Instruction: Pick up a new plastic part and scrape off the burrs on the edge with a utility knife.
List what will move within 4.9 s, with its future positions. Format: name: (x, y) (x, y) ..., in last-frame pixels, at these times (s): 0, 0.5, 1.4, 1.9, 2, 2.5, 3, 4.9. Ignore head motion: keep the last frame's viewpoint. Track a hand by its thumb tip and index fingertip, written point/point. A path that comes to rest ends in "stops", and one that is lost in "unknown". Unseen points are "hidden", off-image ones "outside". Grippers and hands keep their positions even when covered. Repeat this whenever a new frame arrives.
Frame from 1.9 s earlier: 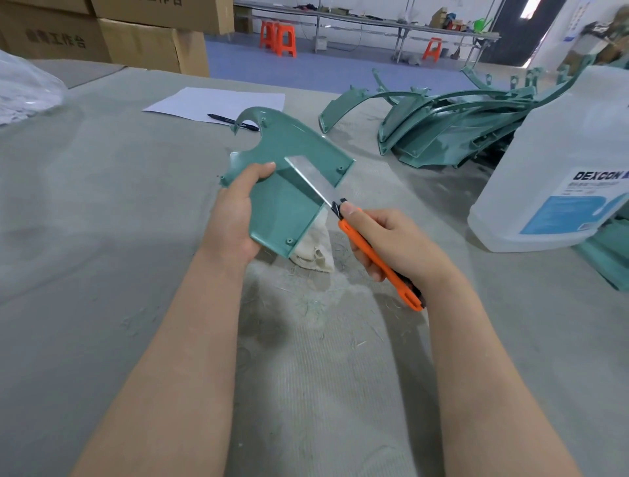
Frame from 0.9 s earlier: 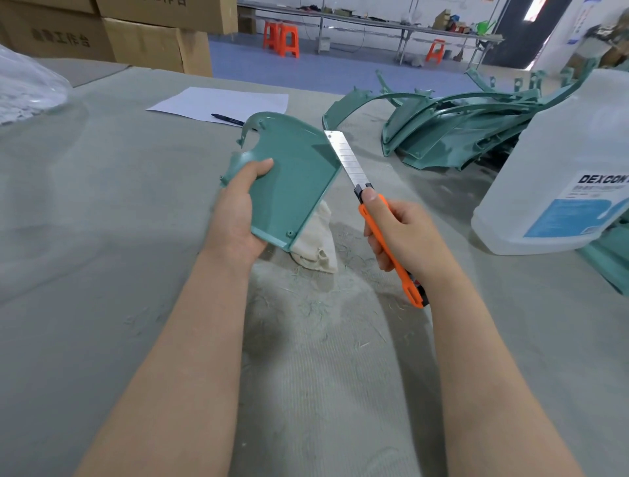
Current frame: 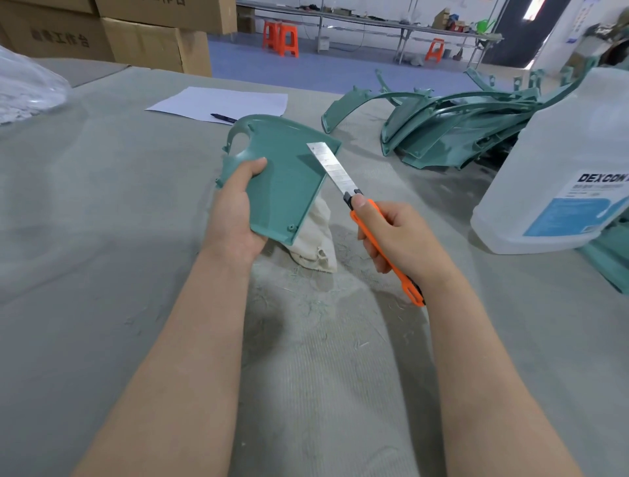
green plastic part: (284, 175) (279, 174) (277, 172) (274, 171) (269, 168) (300, 177) (335, 220) (351, 260)
orange utility knife: (368, 224) (362, 230) (363, 230) (361, 235) (347, 249) (396, 198) (412, 195) (406, 201)
left hand: (271, 163)/(280, 160) (267, 161)/(274, 159) (264, 162)/(270, 156) (262, 160)/(268, 154) (261, 159)/(268, 152) (283, 163)/(294, 162) (322, 200)/(338, 204) (381, 212)/(382, 247)
right hand: (353, 195)/(361, 237) (342, 203)/(355, 246) (346, 202)/(354, 243) (338, 212)/(352, 252) (325, 225)/(345, 260) (381, 171)/(367, 195) (383, 184)/(386, 205) (372, 204)/(365, 200)

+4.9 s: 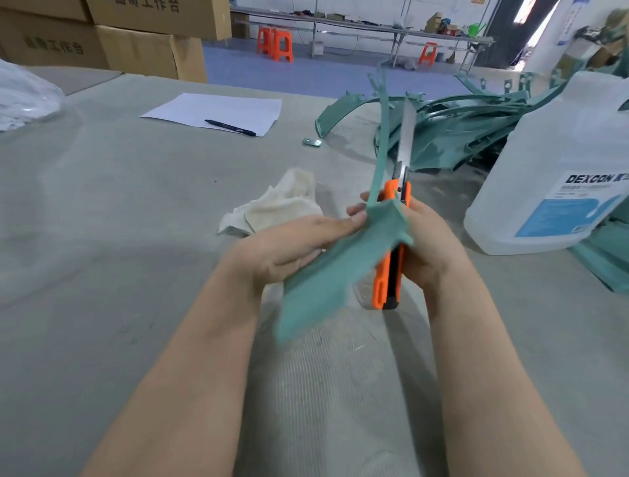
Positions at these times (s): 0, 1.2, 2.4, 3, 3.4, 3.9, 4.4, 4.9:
green plastic part: (344, 264) (298, 305) (286, 304) (285, 291) (280, 288) (272, 287) (269, 286) (292, 291)
orange utility knife: (398, 205) (412, 213) (408, 226) (388, 237) (378, 247) (374, 260) (374, 258) (398, 202)
left hand: (373, 216)/(375, 250) (309, 253)/(323, 259) (305, 258)/(321, 254) (297, 243)/(316, 241) (296, 237)/(319, 235) (290, 231)/(313, 231) (297, 234)/(317, 234) (302, 230)/(326, 225)
right hand: (364, 208)/(357, 204) (403, 185)/(400, 210) (395, 190)/(392, 223) (367, 209)/(371, 243) (356, 223)/(364, 259) (345, 237)/(355, 275) (348, 234)/(367, 275) (390, 174)/(360, 206)

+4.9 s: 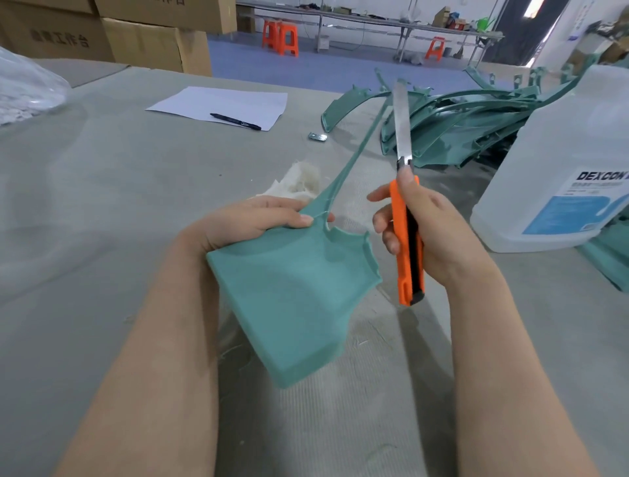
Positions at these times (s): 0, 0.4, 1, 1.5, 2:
green plastic part: (297, 285) (311, 289) (314, 287) (311, 279) (318, 279)
orange utility knife: (405, 197) (369, 212) (356, 214) (394, 200) (384, 198)
left hand: (308, 224)/(332, 220) (319, 234)/(329, 240) (319, 239)/(320, 249) (310, 228)/(313, 234) (317, 227)/(323, 233)
right hand: (397, 168)/(366, 201) (333, 229)/(344, 228) (335, 232)/(343, 241) (376, 209)/(379, 217) (352, 199)/(365, 217)

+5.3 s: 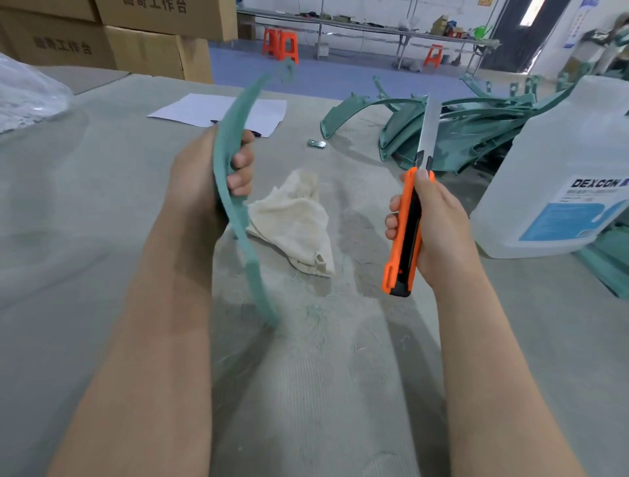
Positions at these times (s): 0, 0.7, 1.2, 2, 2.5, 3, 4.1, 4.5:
green plastic part: (231, 202) (259, 256) (262, 258) (263, 252) stops
orange utility knife: (415, 200) (398, 226) (390, 224) (333, 232) (326, 235) (320, 241) (333, 248) (319, 263)
left hand: (235, 130)/(252, 139) (316, 159)/(324, 201) (320, 162)/(328, 201) (305, 167)/(315, 200) (311, 160)/(319, 192) (314, 161)/(323, 195) (306, 159)/(318, 198) (302, 158)/(316, 193)
right hand: (416, 167)/(396, 182) (398, 181)/(377, 217) (385, 182)/(368, 222) (319, 195)/(319, 238) (310, 206)/(317, 248) (306, 214)/(316, 254) (318, 220)/(321, 262) (300, 237)/(308, 279)

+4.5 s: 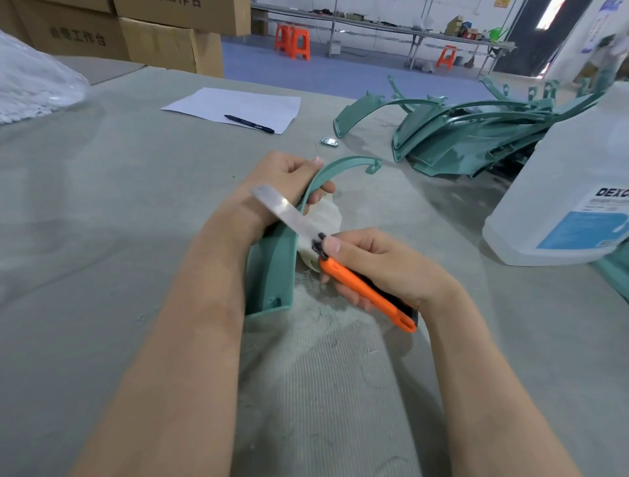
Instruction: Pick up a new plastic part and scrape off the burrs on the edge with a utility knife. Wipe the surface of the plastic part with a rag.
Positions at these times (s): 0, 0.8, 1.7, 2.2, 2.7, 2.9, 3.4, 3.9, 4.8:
green plastic part: (278, 248) (278, 255) (275, 239) (275, 204) (287, 201) (296, 200) (362, 141) (215, 104) (292, 127)
orange utility knife: (337, 264) (342, 277) (382, 242) (400, 257) (405, 262) (407, 264) (415, 271) stops
off-white rag: (320, 226) (320, 226) (320, 226) (320, 226) (320, 226) (320, 226) (320, 226) (284, 211) (421, 175)
left hand: (320, 157)/(333, 192) (324, 158)/(337, 194) (305, 157)/(320, 192) (180, 80)/(231, 101) (216, 98)/(225, 143) (230, 94)/(251, 139) (337, 165)/(339, 162) (207, 122)/(203, 120) (278, 132)/(277, 126)
right hand: (318, 237)/(324, 279) (324, 268)/(330, 295) (362, 209)/(348, 240) (380, 245)/(390, 245) (360, 183)/(345, 186) (353, 189)/(346, 185) (416, 178)/(414, 188) (288, 219)/(301, 191) (436, 168)/(446, 155)

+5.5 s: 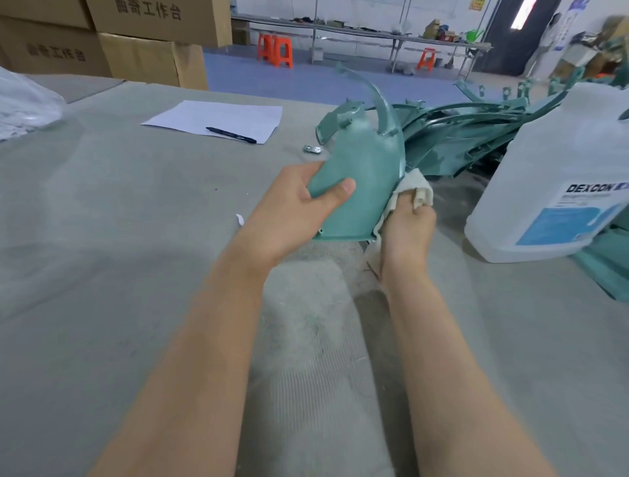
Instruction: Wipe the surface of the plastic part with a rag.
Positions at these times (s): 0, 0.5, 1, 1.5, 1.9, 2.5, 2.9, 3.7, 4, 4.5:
green plastic part: (362, 177) (351, 218) (350, 243) (289, 155) (267, 151) (278, 157) (273, 162) (308, 156) (338, 165) (330, 162)
off-white rag: (403, 202) (418, 196) (436, 204) (408, 217) (417, 201) (411, 226) (405, 231) (361, 161) (407, 167) (403, 133)
left hand: (351, 181)/(362, 178) (338, 214)/(354, 208) (309, 219)/(330, 213) (262, 151)/(269, 149) (241, 152)/(250, 149) (252, 154)/(265, 152) (244, 157)/(255, 157) (296, 161)/(302, 151) (318, 164)/(324, 154) (319, 165)/(327, 157)
right hand: (408, 189)/(384, 193) (413, 177)/(395, 192) (442, 179)/(432, 182) (421, 184)/(407, 190) (437, 172)/(422, 171) (432, 192)/(427, 199) (420, 198)/(414, 203) (340, 182)/(353, 170) (394, 169)/(381, 171) (392, 144)/(417, 110)

